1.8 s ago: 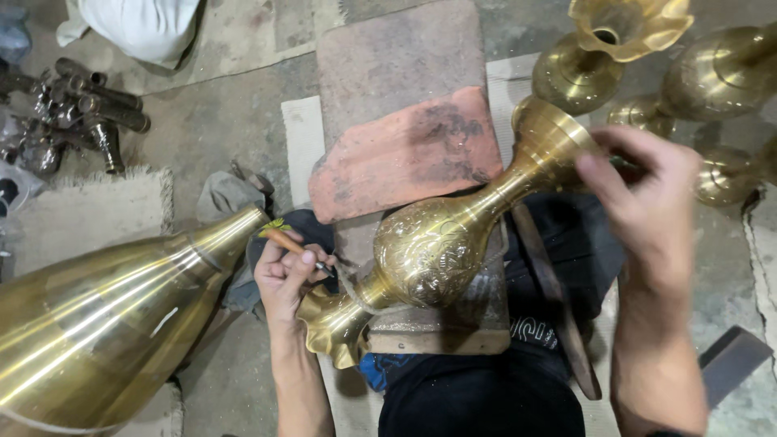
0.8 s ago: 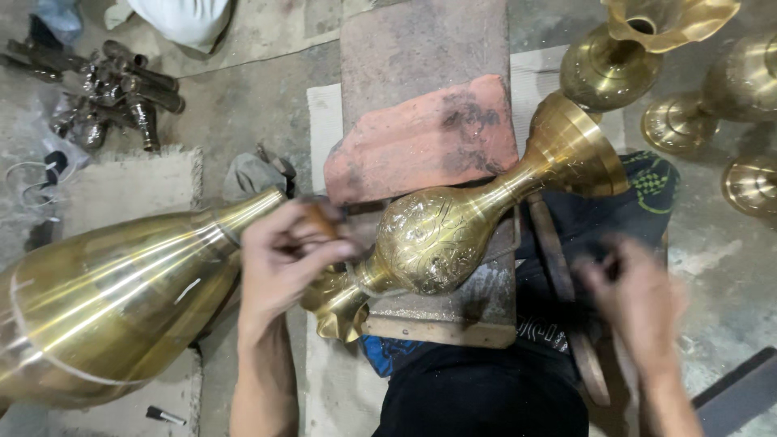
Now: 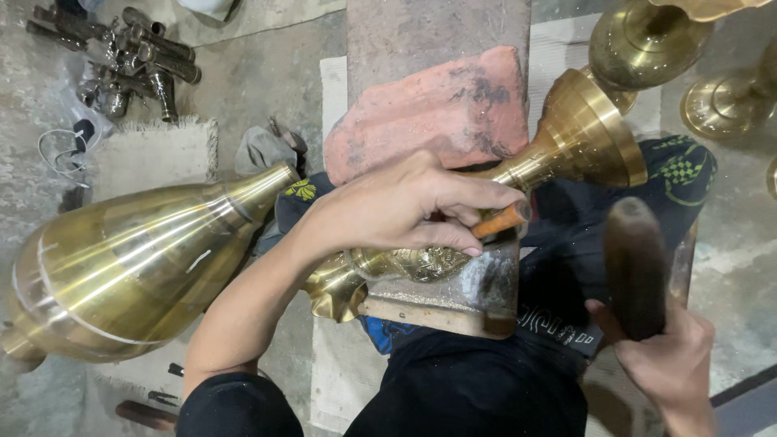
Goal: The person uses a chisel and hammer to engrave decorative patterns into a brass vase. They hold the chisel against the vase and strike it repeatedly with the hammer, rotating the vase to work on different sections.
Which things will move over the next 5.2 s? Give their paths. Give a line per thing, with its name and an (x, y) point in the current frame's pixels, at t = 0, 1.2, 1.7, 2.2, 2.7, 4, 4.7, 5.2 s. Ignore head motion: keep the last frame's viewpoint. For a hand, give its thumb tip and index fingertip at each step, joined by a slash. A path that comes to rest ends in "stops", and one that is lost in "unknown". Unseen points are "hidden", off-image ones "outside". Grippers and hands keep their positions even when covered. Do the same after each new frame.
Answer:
orange-handled chisel: (492, 226) (500, 242) (505, 240) (505, 236) (504, 230) (501, 222) (499, 217) (494, 220)
dark wooden mallet bar: (635, 277) (635, 267) (658, 263) (716, 272) (759, 274) (667, 232) (765, 242) (659, 239)
left hand: (479, 254)/(524, 195) (486, 265)/(537, 223) (489, 264)/(539, 223) (487, 262)/(535, 215) (487, 258)/(529, 207) (489, 249)/(523, 196) (488, 251)/(519, 193) (485, 251)/(514, 195)
right hand: (600, 307)/(629, 301) (679, 327)/(679, 264) (684, 308)/(693, 283) (689, 308)/(696, 279) (705, 304)/(695, 266) (714, 293)/(711, 265) (720, 278)/(716, 257) (714, 270)/(709, 252)

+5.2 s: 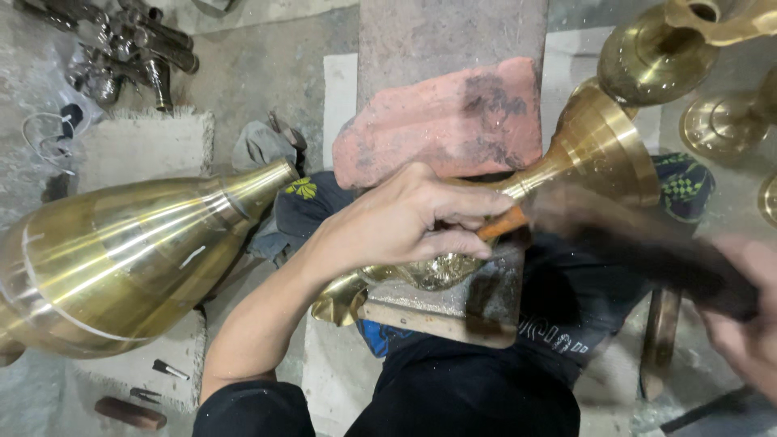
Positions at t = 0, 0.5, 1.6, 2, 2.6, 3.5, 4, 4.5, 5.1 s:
engraved brass vase: (439, 268) (439, 268) (439, 268) (439, 268) (439, 268) (439, 268) (439, 268) (431, 234) (440, 232)
orange-handled chisel: (498, 226) (497, 220) (494, 222) (494, 221) (489, 219) (323, 179) (307, 199) (342, 195) (331, 222)
dark wooden mallet bar: (649, 249) (664, 240) (718, 224) (705, 236) (685, 224) (754, 319) (566, 308) stops
left hand: (487, 256)/(519, 202) (487, 252)/(515, 195) (486, 252)/(511, 200) (481, 251)/(506, 202) (479, 248)/(501, 204) (358, 191)/(334, 193) (327, 205)/(314, 197) (357, 197)/(346, 187) (354, 230)/(339, 214)
right hand: (696, 279)/(692, 262) (705, 268)/(697, 247) (700, 285)/(708, 256) (692, 281)/(701, 258) (682, 277)/(696, 262) (694, 272)/(721, 277) (702, 229)/(698, 225) (679, 88)/(685, 131) (726, 155)/(701, 189)

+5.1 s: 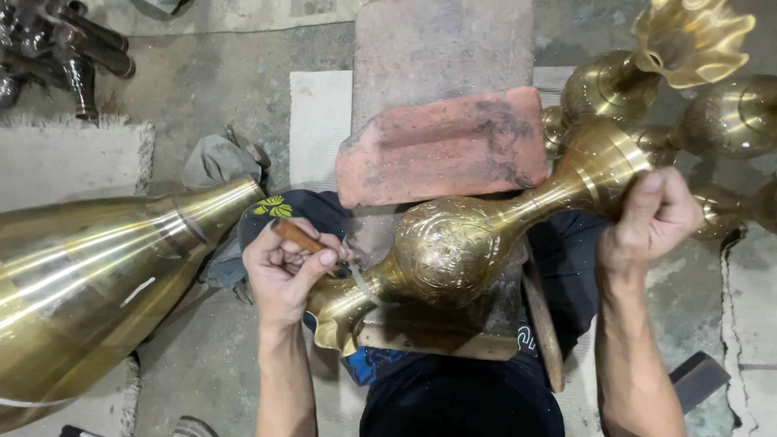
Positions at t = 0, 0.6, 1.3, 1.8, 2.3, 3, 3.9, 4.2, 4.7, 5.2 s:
engraved brass vase: (452, 249) (469, 284) stops
orange-handled chisel: (307, 243) (461, 226) (495, 262) (496, 267) (496, 263) (496, 259) (495, 254) (492, 257) (496, 251) (497, 251)
dark wooden mallet bar: (541, 316) (521, 276) (585, 316) (659, 305) (658, 299) (659, 293) (667, 309) (591, 287) (602, 274) (654, 279)
left hand: (332, 250)/(315, 234) (466, 259)/(482, 196) (474, 283)/(530, 241) (474, 288)/(525, 253) (479, 286)/(528, 248) (475, 283)/(523, 244) (480, 280)/(523, 234) (477, 283)/(521, 240) (480, 279)/(522, 235) (482, 276)/(526, 236)
right hand: (656, 178)/(633, 206) (510, 313)/(531, 287) (549, 342)/(571, 331) (598, 328)/(623, 307) (596, 331)/(605, 323) (611, 327)/(618, 308) (615, 320)/(614, 308) (617, 327)/(613, 300) (628, 313)/(617, 301) (612, 312)/(608, 306)

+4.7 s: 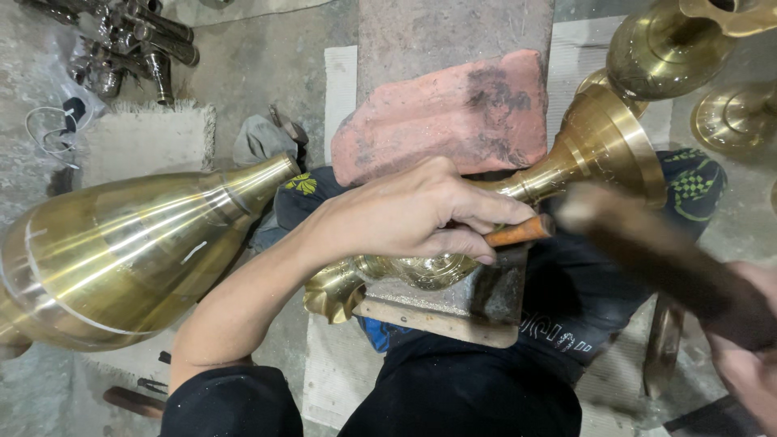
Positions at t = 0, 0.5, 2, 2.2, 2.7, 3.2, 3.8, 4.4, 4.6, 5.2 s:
orange-handled chisel: (510, 233) (512, 232) (505, 227) (503, 230) (502, 226) (499, 229) (499, 228) (503, 230) (506, 229) (513, 253)
dark wooden mallet bar: (668, 263) (744, 274) (666, 253) (658, 251) (662, 247) (731, 235) (660, 256) (764, 324) (652, 274) (635, 296)
left hand: (492, 261)/(541, 217) (494, 259)/(544, 217) (488, 258)/(519, 210) (487, 263)/(517, 217) (482, 259)/(511, 217) (483, 257)/(511, 207) (483, 260)/(517, 209) (484, 258)/(518, 212) (487, 255)/(522, 216) (484, 269)/(533, 255)
right hand: (703, 312)/(691, 296) (686, 309)/(682, 301) (695, 292)/(688, 284) (693, 289)/(684, 278) (687, 288)/(676, 273) (699, 295)/(693, 277) (698, 310)/(700, 285) (694, 328)/(703, 294) (677, 335)/(698, 294) (646, 328)/(676, 312)

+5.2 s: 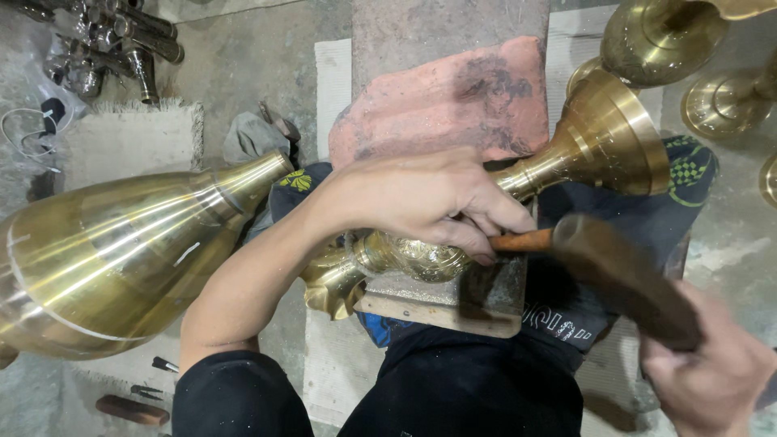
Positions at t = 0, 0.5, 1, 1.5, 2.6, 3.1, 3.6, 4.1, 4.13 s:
orange-handled chisel: (511, 243) (519, 252) (463, 160) (528, 179) (545, 202) (430, 142) (464, 152) (544, 239) (544, 242)
dark wooden mallet bar: (629, 282) (648, 297) (696, 298) (698, 274) (673, 330) (700, 310) (647, 308) (559, 317) (559, 313)
left hand: (483, 260)/(531, 244) (487, 266)/(509, 253) (456, 207)/(477, 171) (501, 215)/(551, 154) (512, 225)/(579, 210) (410, 186)/(445, 152) (445, 188)/(470, 161) (504, 259)/(576, 261) (502, 256)/(578, 260)
right hand: (640, 313)/(669, 296) (609, 297)/(642, 278) (619, 301)/(651, 285) (601, 310)/(624, 305) (597, 360)/(616, 345) (602, 336)/(620, 340) (577, 338)/(598, 337) (549, 361)/(575, 331) (548, 362)/(574, 332)

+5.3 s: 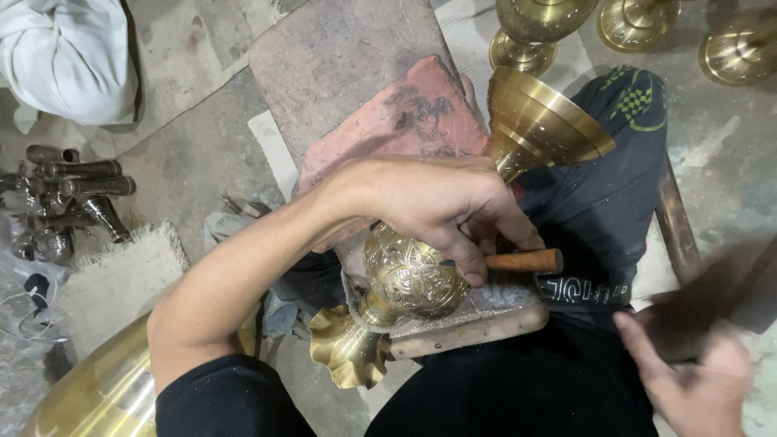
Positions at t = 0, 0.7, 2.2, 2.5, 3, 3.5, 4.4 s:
dark wooden mallet bar: (704, 303) (681, 302) (643, 293) (713, 313) (693, 300) (630, 288) (626, 287)
left hand: (474, 287)/(542, 252) (483, 285)/(551, 254) (483, 285)/(550, 257) (474, 285)/(543, 255) (480, 290)/(539, 256) (473, 288)/(537, 257) (469, 284)/(526, 255)

